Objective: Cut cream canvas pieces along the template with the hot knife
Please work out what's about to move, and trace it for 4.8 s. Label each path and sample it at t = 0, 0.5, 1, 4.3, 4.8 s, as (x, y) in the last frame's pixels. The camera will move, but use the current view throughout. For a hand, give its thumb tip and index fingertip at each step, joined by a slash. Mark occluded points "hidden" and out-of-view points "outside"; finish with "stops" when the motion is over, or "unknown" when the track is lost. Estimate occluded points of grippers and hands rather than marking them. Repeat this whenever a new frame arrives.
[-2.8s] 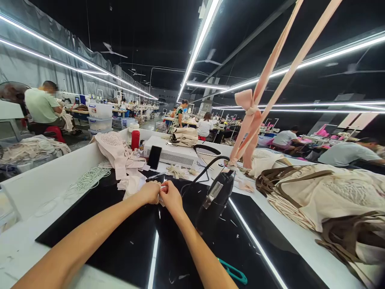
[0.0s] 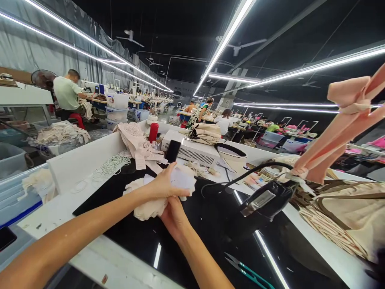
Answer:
bundle of cream fabric pieces with tag: (159, 195) (161, 192) (153, 195) (197, 144) (197, 144)
left hand: (185, 194)/(177, 166) (163, 175)/(162, 173) (153, 173)/(155, 179) unknown
right hand: (160, 188)/(158, 184) (168, 178)/(166, 175) (157, 179)/(159, 177) (134, 202)/(126, 206) (131, 204)/(120, 206)

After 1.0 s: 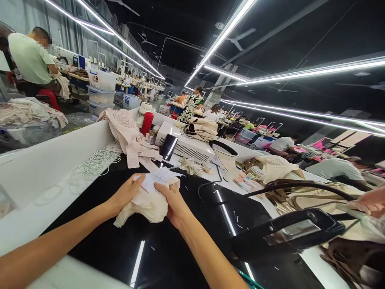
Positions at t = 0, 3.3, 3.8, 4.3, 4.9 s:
bundle of cream fabric pieces with tag: (149, 201) (195, 140) stops
bundle of cream fabric pieces: hidden hidden hidden (124, 214) (148, 225)
white printed paper slip: hidden hidden hidden (115, 193) (135, 214)
right hand: (153, 182)/(155, 177) (124, 207)/(114, 212) (120, 209)/(107, 212) (170, 193)/(167, 186) (143, 224)/(138, 219)

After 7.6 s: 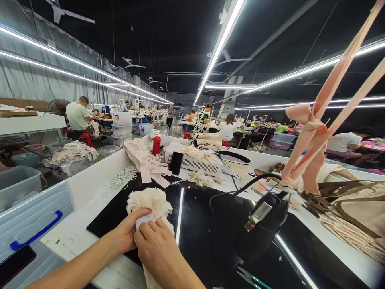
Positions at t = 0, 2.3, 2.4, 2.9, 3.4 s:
bundle of cream fabric pieces: (150, 215) (93, 234) (96, 231) (131, 233) (134, 233)
white printed paper slip: (143, 222) (84, 253) (93, 243) (131, 230) (128, 228)
left hand: (153, 209)/(153, 214) (93, 222)/(99, 214) (103, 216)/(108, 210) (140, 203)/(141, 207) (137, 196)/(140, 208)
right hand: (137, 233)/(136, 241) (135, 203)/(136, 204) (138, 205)/(137, 206) (143, 226)/(134, 222) (134, 221)/(136, 225)

